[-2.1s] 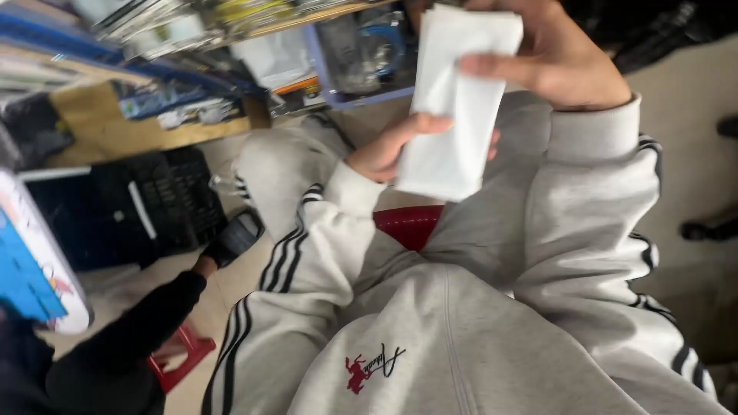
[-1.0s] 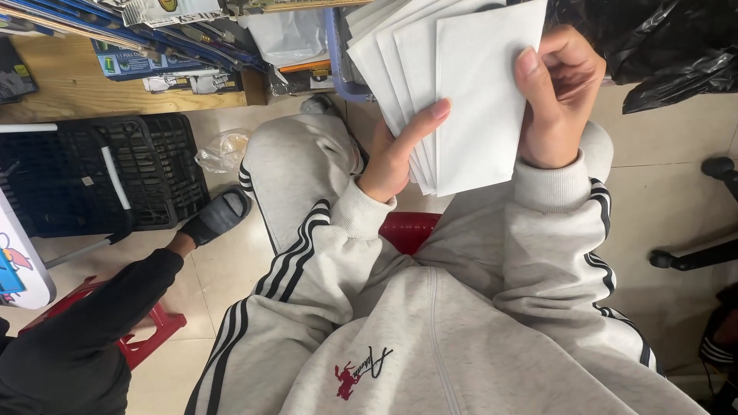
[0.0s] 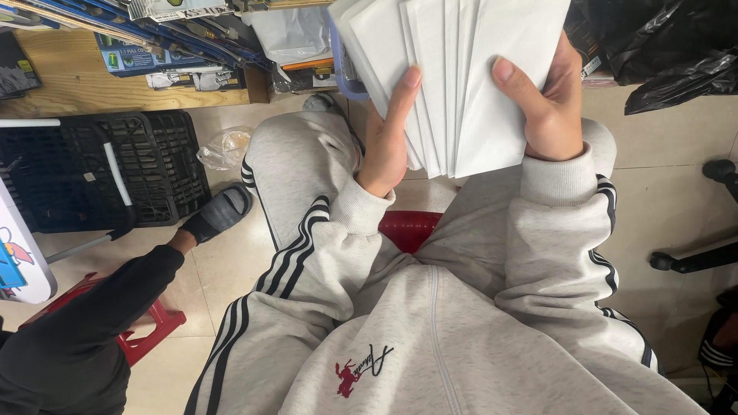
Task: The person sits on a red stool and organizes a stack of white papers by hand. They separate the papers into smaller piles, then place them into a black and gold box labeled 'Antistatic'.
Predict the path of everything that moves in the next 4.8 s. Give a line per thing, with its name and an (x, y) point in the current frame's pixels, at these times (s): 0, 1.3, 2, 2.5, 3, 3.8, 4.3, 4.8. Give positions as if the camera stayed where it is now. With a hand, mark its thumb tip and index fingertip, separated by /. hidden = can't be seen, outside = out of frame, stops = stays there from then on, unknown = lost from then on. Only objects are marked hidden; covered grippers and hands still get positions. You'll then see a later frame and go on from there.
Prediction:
stack of white paper sleeves: (455, 75) (459, 70) (462, 69) (450, 69) (446, 71) (508, 73) (592, 121) (607, 129)
white sleeve with screen protector: hidden hidden hidden hidden hidden (343, 71) (434, 130) (474, 127)
left hand: (415, 77)/(408, 48) (398, 117)/(387, 88) (386, 90)/(405, 48) (392, 86)/(386, 121) (388, 76)/(410, 53) (345, 86)/(366, 40) (365, 106)/(482, 103) (448, 134)/(492, 135)
right hand: (497, 61)/(507, 23) (521, 52)/outside (528, 53)/outside (491, 65)/(511, 9) (498, 60)/(510, 14) (567, 50)/outside (702, 71)/(633, 54) (666, 117)/(629, 93)

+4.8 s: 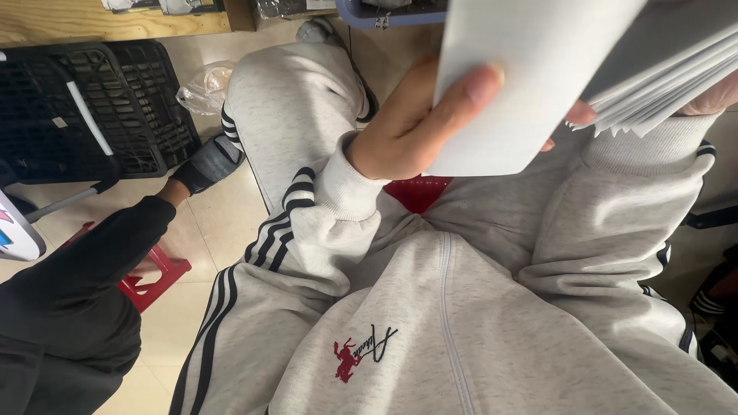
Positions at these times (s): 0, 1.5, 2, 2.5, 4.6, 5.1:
stack of white paper sleeves: (669, 69) (606, 80) (508, 258) (497, 258) (517, 274) (517, 274)
white sleeve with screen protector: (525, 75) (320, 162) (540, 132) (570, 172) (594, 207) (585, 215)
left hand: (489, 87)/(545, 86) (322, 153)/(370, 128) (546, 84)/(604, 91) (570, 122)/(632, 137) (617, 210)/(635, 207) (615, 209)/(623, 215)
right hand: outside/(709, 19) (711, 70)/outside (515, 265)/(519, 204) (493, 276)/(503, 227) unknown

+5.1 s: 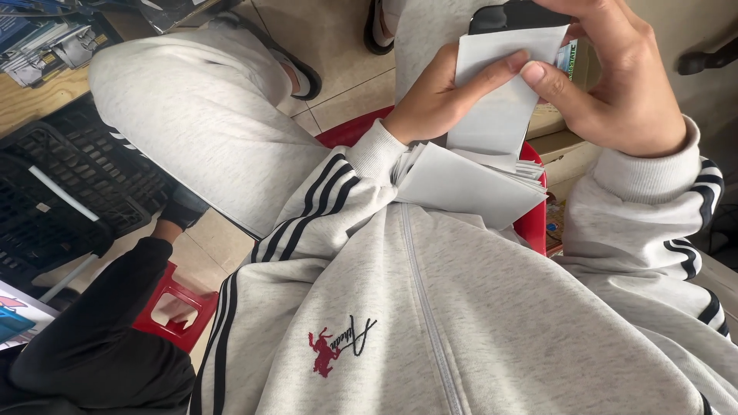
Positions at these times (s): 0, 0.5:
white sleeve with screen protector: (502, 86) (499, 61)
left hand: (518, 62)/(539, 67) (483, 23)/outside
right hand: (528, 63)/(540, 2) (465, 187)/(475, 148)

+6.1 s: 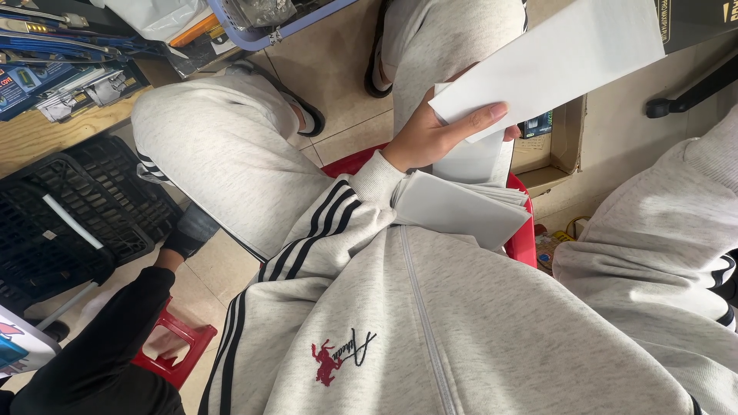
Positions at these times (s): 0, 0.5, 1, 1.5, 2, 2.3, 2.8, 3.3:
white sleeve with screen protector: (473, 156) (469, 158) (477, 157) (474, 151) (478, 122) (482, 120) (473, 123) (470, 117)
white sleeve with screen protector: (553, 63) (549, 65) (537, 68) (532, 75) (547, 120) (532, 136) hidden hidden
left hand: (502, 113)/(509, 97) (501, 115)/(507, 106) (501, 109)/(512, 99) (500, 106)/(516, 67) (497, 92)/(525, 51) (499, 91)/(527, 51) (486, 85)/(513, 72) (478, 82)/(507, 96)

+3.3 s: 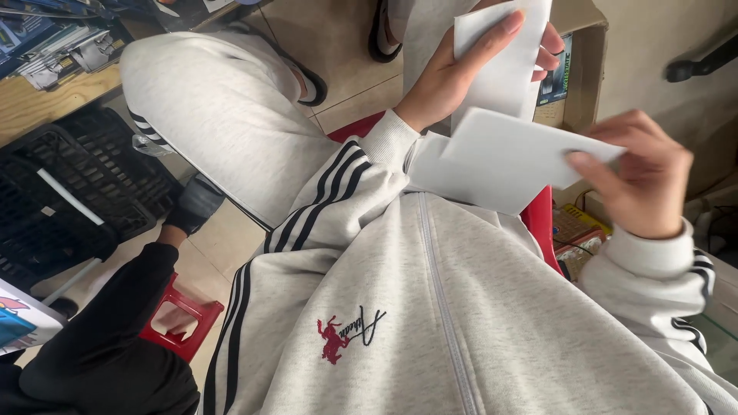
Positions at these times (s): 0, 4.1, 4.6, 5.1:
white sleeve with screen protector: (502, 63) (487, 117) (511, 80) (514, 79)
white paper sleeve: (528, 150) (559, 36) (578, 86) hidden
left hand: (516, 18)/(546, 37) (539, 56)/(555, 38) (533, 35)/(572, 11) (539, 33)/(574, 12)

